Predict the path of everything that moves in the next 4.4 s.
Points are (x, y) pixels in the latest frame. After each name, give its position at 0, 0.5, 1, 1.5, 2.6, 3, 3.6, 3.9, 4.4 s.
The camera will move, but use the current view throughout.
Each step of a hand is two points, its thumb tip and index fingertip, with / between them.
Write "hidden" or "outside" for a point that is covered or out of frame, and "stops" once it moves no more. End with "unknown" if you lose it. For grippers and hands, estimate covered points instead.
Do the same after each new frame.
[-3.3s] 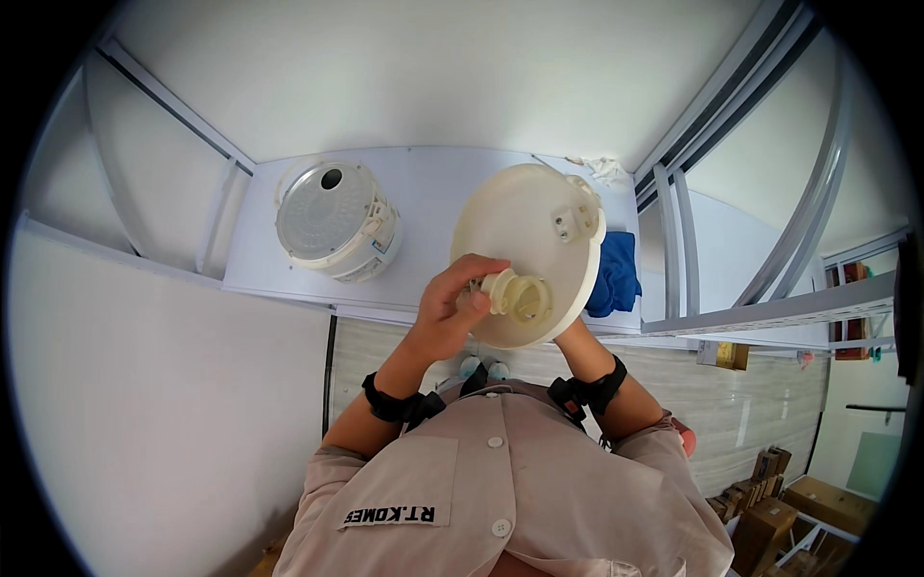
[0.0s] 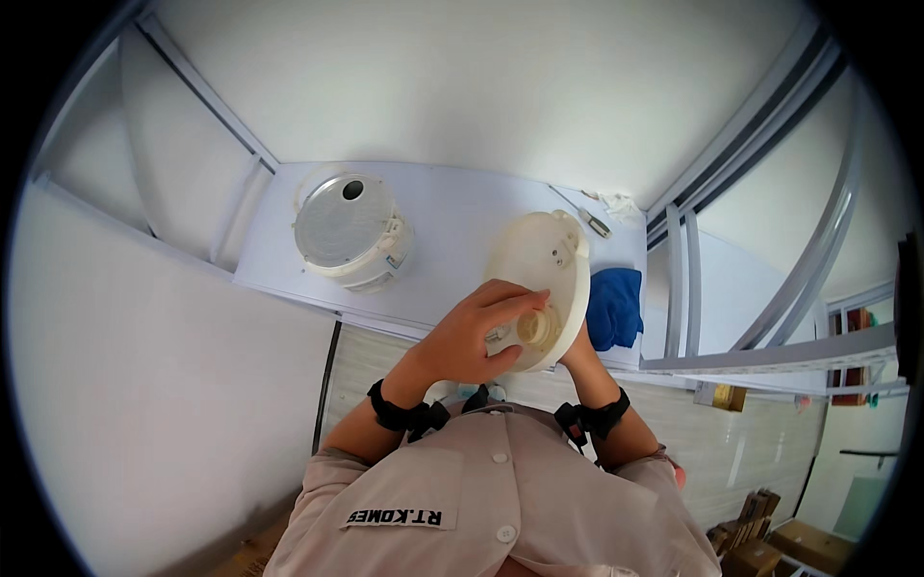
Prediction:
white round rice cooker lid: (540, 288) (494, 272) (493, 265) (421, 223) (353, 201) (342, 199) (344, 205) (354, 205) (360, 212)
left hand: (515, 347)/(545, 295) (475, 302)/(454, 247) (463, 287)/(429, 234) (373, 237)/(351, 201) (317, 196)/(323, 179) (305, 200)/(308, 183) (304, 196)/(316, 183) (319, 195)/(324, 175) (329, 202)/(336, 183)
right hand: (524, 306)/(538, 268) (523, 289)/(540, 243) (502, 286)/(522, 233) (472, 234)/(502, 193) (388, 216)/(435, 171) (381, 234)/(406, 172) (397, 256)/(397, 194) (381, 250)/(413, 204) (359, 268)/(409, 209)

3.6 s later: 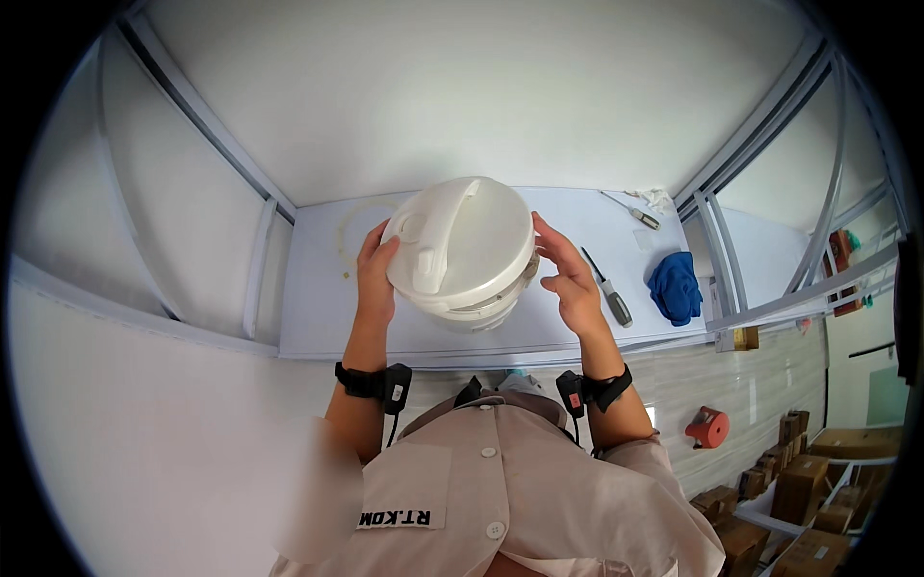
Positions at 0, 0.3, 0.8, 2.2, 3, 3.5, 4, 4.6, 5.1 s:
white round rice cooker lid: (459, 239) (472, 238) (476, 245) (503, 251) (500, 259) stops
white rice cooker body with metal top plate: (471, 313) (471, 313) (471, 313) (491, 321) hidden hidden hidden hidden hidden
left hand: (394, 236)/(394, 219) (413, 232)/(406, 209) (422, 238)/(415, 217) (458, 235)/(452, 210) (458, 237)/(452, 207) unknown
right hand: (546, 284)/(535, 221) (533, 281)/(548, 229) (504, 304)/(546, 235) (516, 321)/(560, 247) (526, 311)/(550, 266) (528, 301)/(559, 249) (529, 293)/(560, 241) (524, 302)/(553, 251) (508, 293)/(532, 246)

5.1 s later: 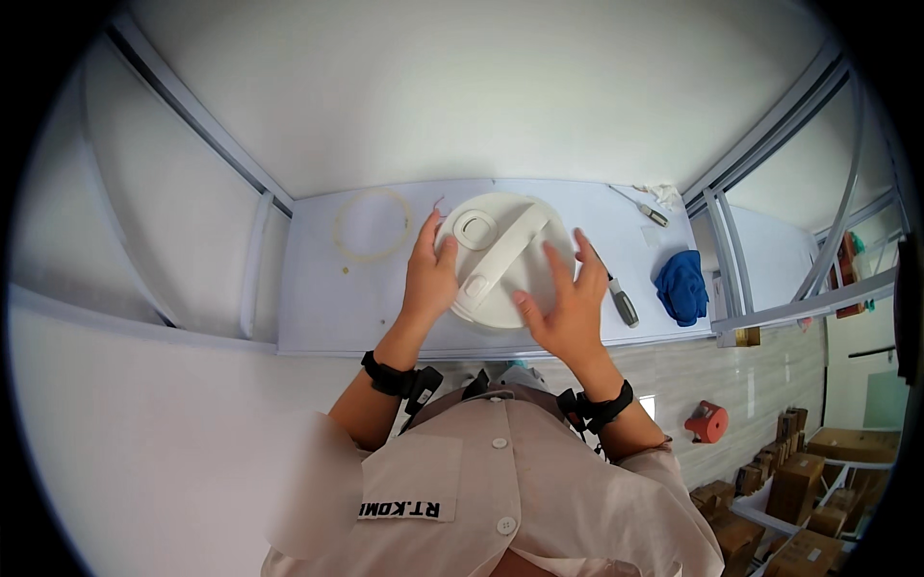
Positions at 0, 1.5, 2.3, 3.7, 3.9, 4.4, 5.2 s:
white round rice cooker lid: (505, 260) (506, 255) (507, 255) (506, 251) (510, 248) (540, 239) (601, 263)
white rice cooker body with metal top plate: hidden hidden (463, 310) (468, 309) (467, 310) (483, 265) (486, 263)
left hand: (449, 236)/(441, 216) (455, 248)/(437, 222) (485, 331)/(438, 246) (486, 327)/(435, 248) (486, 326)/(443, 251) (486, 323)/(435, 249) (461, 313)/(423, 248)
right hand: (516, 296)/(542, 248) (495, 305)/(494, 271) (480, 279)/(506, 241) (476, 272)/(495, 230) (481, 272)/(497, 221) (553, 258)/(573, 201) (615, 285)/(597, 260)

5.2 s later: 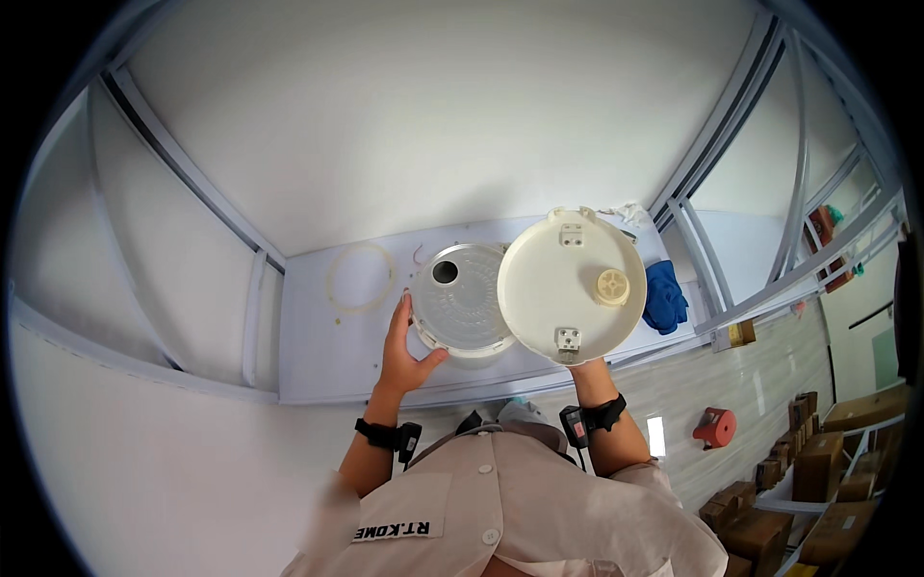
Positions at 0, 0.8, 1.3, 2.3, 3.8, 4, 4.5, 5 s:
white round rice cooker lid: (572, 287) (546, 287) (575, 301) (606, 310) (528, 354) (522, 354) (518, 345) (544, 322)
white rice cooker body with metal top plate: (462, 300) (443, 298) stops
cream round steam valve cap: (612, 286) (612, 286) (612, 286) (738, 306) (608, 316) (595, 317) (586, 305) (591, 302)
small whitish valve seal ring: hidden hidden hidden hidden (557, 341) (557, 341) (557, 341) (582, 317)
left hand: (445, 349)/(405, 293) (419, 345)/(385, 301) (484, 318)/(483, 286) (580, 333)/(576, 312) (490, 377)/(483, 358) (482, 378)/(478, 357) (476, 370)/(477, 349) (505, 338)/(504, 320)
right hand: (588, 305)/(568, 285) (554, 288)/(534, 277) (588, 293)/(571, 282) (645, 327)/(652, 309) (580, 332)/(586, 311) (575, 330)/(573, 313) (568, 306)/(567, 295) (600, 316)/(603, 309)

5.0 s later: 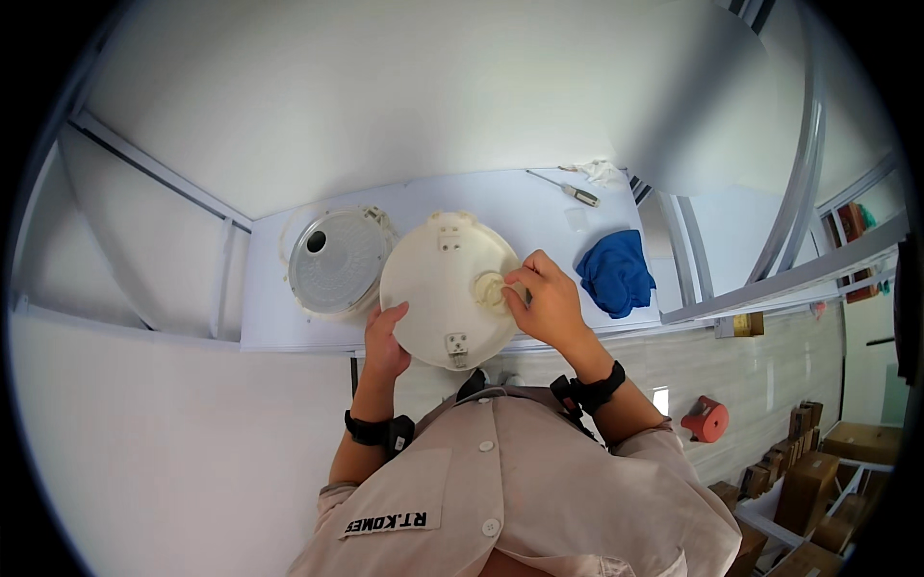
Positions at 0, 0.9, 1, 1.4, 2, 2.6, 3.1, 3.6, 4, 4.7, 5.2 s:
white round rice cooker lid: (450, 291) (407, 317) (408, 318) (444, 299) (447, 313) (460, 322) (481, 316) stops
large gray-handled screwdriver: (498, 256) (498, 256) (498, 256) (498, 256) (526, 282) (506, 282) (507, 277) (520, 269) (530, 266) (542, 259) (553, 256)
left hand: (400, 306)/(410, 286) (356, 343)/(365, 322) (358, 341)/(367, 320) (393, 317)/(399, 297) (414, 326)/(415, 307) (428, 336)/(418, 299) (446, 330)/(426, 286) (461, 323)/(436, 280) stops
right hand: (508, 292)/(512, 284) (510, 267)/(520, 263) (511, 268)/(521, 262) (528, 287)/(542, 277) (529, 306)/(541, 289) (568, 298)/(568, 279) (546, 273)/(557, 270) stops

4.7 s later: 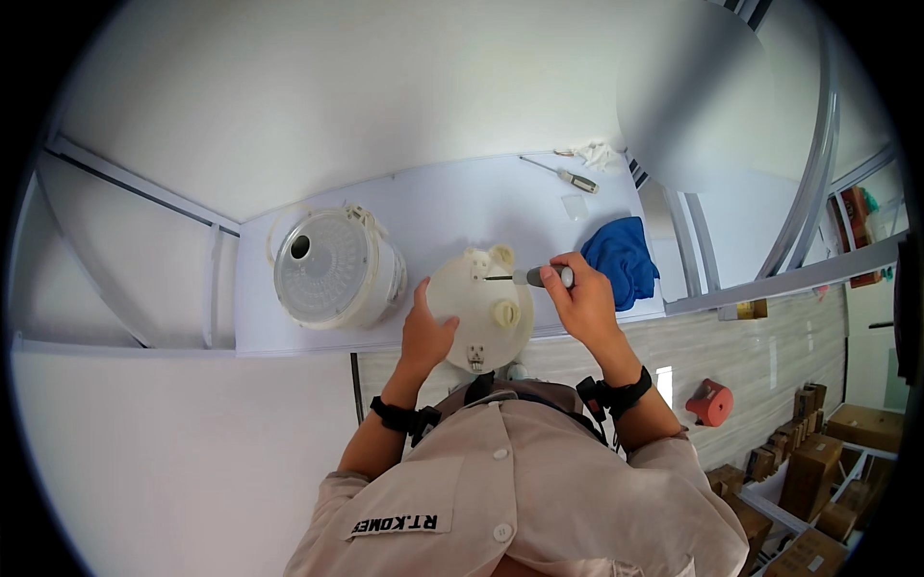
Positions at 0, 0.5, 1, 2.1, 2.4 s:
large gray-handled screwdriver: (533, 277) (564, 276) (576, 272) (552, 249) (553, 257)
right hand: (543, 269)/(553, 266) (544, 266)/(555, 262) (540, 268)/(551, 261) (521, 264)/(521, 244) (532, 258)/(533, 237)

